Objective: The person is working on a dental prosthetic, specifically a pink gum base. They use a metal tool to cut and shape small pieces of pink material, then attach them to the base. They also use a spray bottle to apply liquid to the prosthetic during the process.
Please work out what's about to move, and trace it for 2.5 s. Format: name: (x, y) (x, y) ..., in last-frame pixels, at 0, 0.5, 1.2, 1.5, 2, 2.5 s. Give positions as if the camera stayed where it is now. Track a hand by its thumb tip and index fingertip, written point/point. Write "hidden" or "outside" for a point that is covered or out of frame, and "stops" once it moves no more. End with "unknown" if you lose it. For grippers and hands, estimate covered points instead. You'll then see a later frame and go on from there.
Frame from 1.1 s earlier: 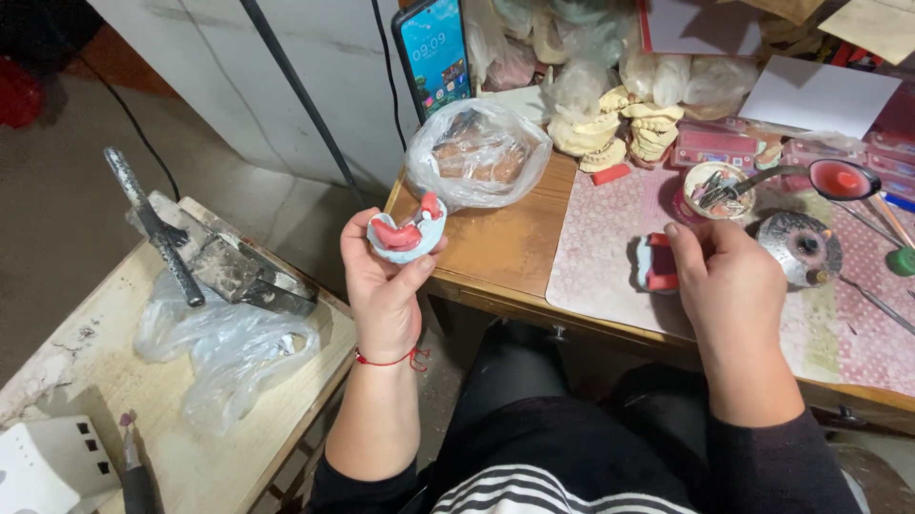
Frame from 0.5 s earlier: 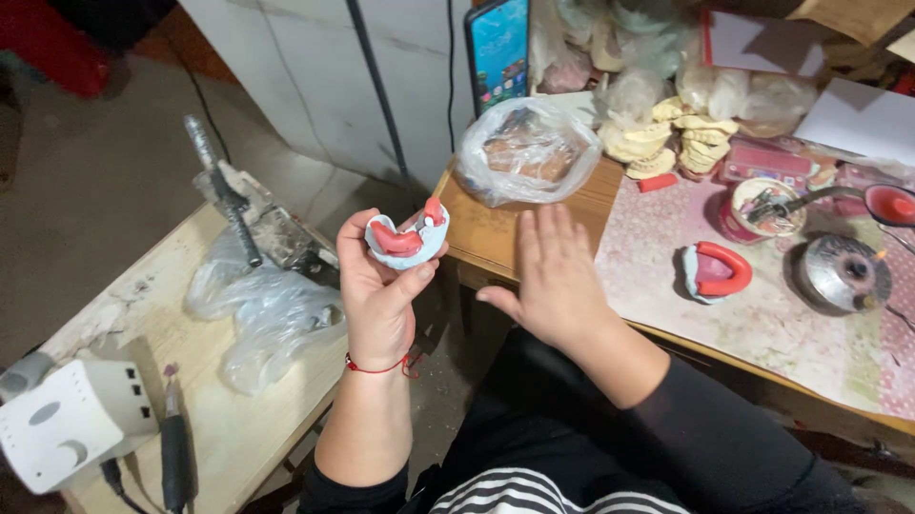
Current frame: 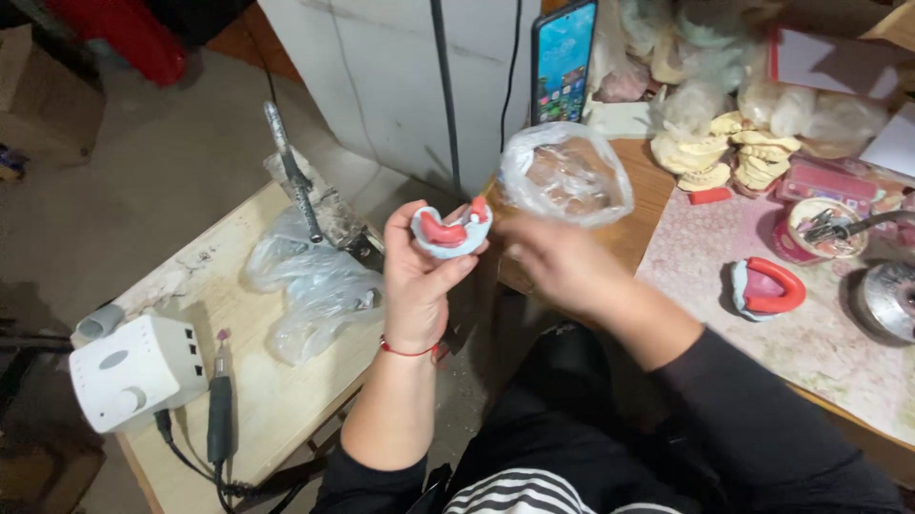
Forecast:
light blue lower dental cast with pink wax gum base: (452, 230) (517, 225) (528, 211) (552, 205) (580, 220) (609, 236)
left hand: (474, 257)/(420, 204) (535, 255)/(488, 198) (531, 231)/(513, 183) (548, 233)/(558, 173) (594, 236)/(603, 214) (573, 228)/(594, 221)
right hand: (500, 257)/(487, 226) (579, 223)/(559, 209) (736, 210)/(731, 189) (721, 182)/(717, 162) (713, 193)/(709, 173) (656, 242)/(637, 227)

